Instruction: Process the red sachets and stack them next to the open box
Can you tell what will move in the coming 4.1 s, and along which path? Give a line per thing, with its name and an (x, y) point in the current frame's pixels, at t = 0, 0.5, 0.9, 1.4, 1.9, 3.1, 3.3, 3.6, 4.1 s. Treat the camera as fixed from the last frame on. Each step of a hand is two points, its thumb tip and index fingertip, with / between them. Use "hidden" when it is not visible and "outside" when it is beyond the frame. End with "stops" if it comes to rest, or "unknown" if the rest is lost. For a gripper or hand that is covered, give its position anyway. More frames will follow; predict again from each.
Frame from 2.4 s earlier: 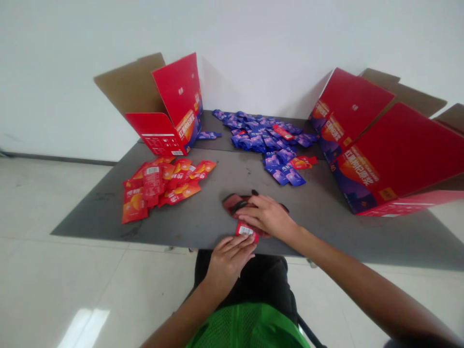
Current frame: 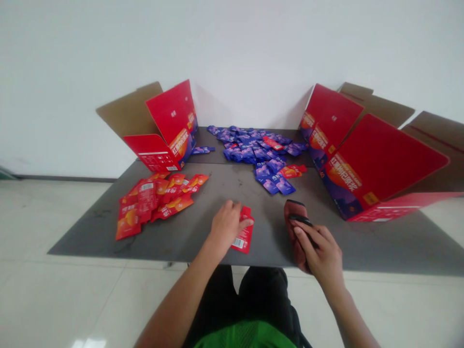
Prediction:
brown cloth with black trim: (297, 228) (299, 229) (298, 229) (297, 229) (242, 220) (240, 197) (232, 231) (242, 193) (237, 199)
red sachet: (243, 231) (243, 232) (243, 225) (244, 231) (240, 243) (243, 232) (241, 254) (244, 234) (243, 234)
left hand: (251, 219)/(243, 207) (253, 210)/(256, 209) (242, 211)/(245, 208) (244, 262)/(245, 262) (241, 278)/(249, 266) (241, 275)/(248, 268) (241, 275)/(246, 273) stops
right hand: (297, 231)/(294, 221) (298, 232)/(295, 221) (298, 232)/(295, 221) (296, 232)/(293, 221) (249, 238)/(240, 229) (240, 213)/(235, 208) (235, 243)/(229, 238) (241, 204)/(237, 200) (236, 211)/(235, 207)

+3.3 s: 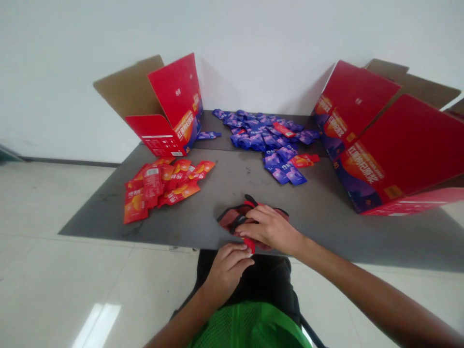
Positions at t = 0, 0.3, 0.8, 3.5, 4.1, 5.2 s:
brown cloth with black trim: (241, 219) (252, 181) (246, 187) (296, 206) (296, 207) (288, 205)
red sachet: (249, 243) (252, 223) (252, 223) (180, 186) stops
red sachet: (304, 160) (304, 160) (304, 160) (304, 160) (304, 160) (316, 159)
left hand: (250, 263)/(255, 260) (251, 262)/(255, 262) (250, 261)/(254, 264) (162, 189)/(158, 183) (168, 201)/(164, 196) (317, 165)/(313, 158)
right hand: (244, 231)/(238, 226) (251, 193)/(246, 188) (246, 200)/(243, 196) (301, 215)/(294, 203) (299, 213)/(294, 202) (287, 216)/(279, 210)

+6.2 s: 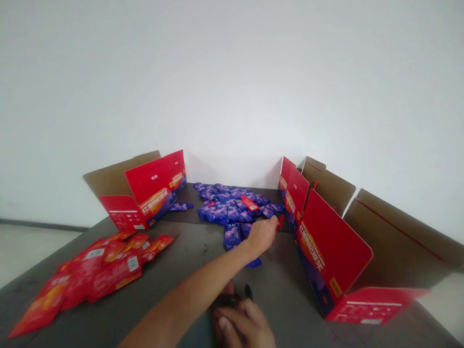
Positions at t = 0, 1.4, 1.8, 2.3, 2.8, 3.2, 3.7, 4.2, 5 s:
brown cloth with black trim: hidden (227, 317) (203, 295) (186, 274) (176, 287) (156, 321) (156, 323) (150, 337) (185, 272)
red sachet: (280, 222) (160, 337) (160, 339) (157, 339) (157, 343) outside outside (174, 303) outside
left hand: (279, 228)/(276, 225) outside outside outside outside outside outside outside outside

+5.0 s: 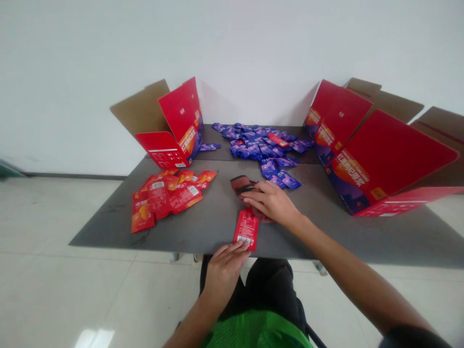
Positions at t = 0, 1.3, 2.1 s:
brown cloth with black trim: (248, 190) (234, 224) (240, 198)
red sachet: (246, 230) (241, 244) (246, 230)
right hand: (246, 204)/(240, 199) (238, 237)/(231, 232) (240, 207)/(237, 203)

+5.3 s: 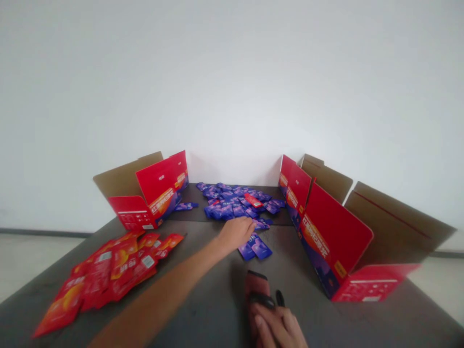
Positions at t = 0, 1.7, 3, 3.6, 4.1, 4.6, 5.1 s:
brown cloth with black trim: (259, 300) (262, 301) (250, 317) (203, 289) (210, 260) stops
red sachet: (252, 200) (212, 303) (201, 313) (188, 326) (191, 320) stops
left hand: (255, 225)/(250, 228) (220, 292)/(222, 283) outside outside outside stops
right hand: (259, 323)/(255, 307) (262, 323)/(256, 303) (247, 345)/(247, 305) (204, 316)/(201, 302) (206, 278)/(201, 268) (207, 275)/(203, 265) (207, 275)/(204, 266)

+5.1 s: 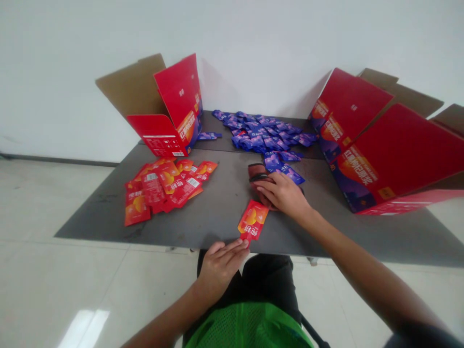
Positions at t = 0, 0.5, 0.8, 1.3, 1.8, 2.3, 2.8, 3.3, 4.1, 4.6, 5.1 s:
brown cloth with black trim: (260, 181) (262, 181) (242, 214) (240, 217) (238, 221) (240, 215) (244, 209) (256, 190) (240, 216) (238, 213) (281, 182)
red sachet: (253, 221) (253, 221) (245, 236) (262, 207) (260, 208) (260, 206) (246, 236) (252, 223) (261, 205) (257, 212) (254, 220)
left hand: (242, 257)/(250, 252) (243, 257)/(251, 252) (243, 256)/(251, 252) (244, 256)/(251, 252) (245, 255)/(251, 252) (245, 255)/(252, 251) (245, 254)/(252, 251) (246, 255)/(253, 252) (244, 254)/(252, 252) (244, 253)/(252, 252) (254, 255)/(254, 250)
right hand: (258, 193)/(251, 187) (260, 194)/(253, 187) (246, 224)/(238, 218) (246, 228)/(237, 222) (245, 233)/(236, 227) (247, 228)/(238, 221) (250, 225)/(241, 215) (258, 206)/(249, 196) (244, 230)/(235, 224) (245, 227)/(236, 219) (282, 188)/(276, 177)

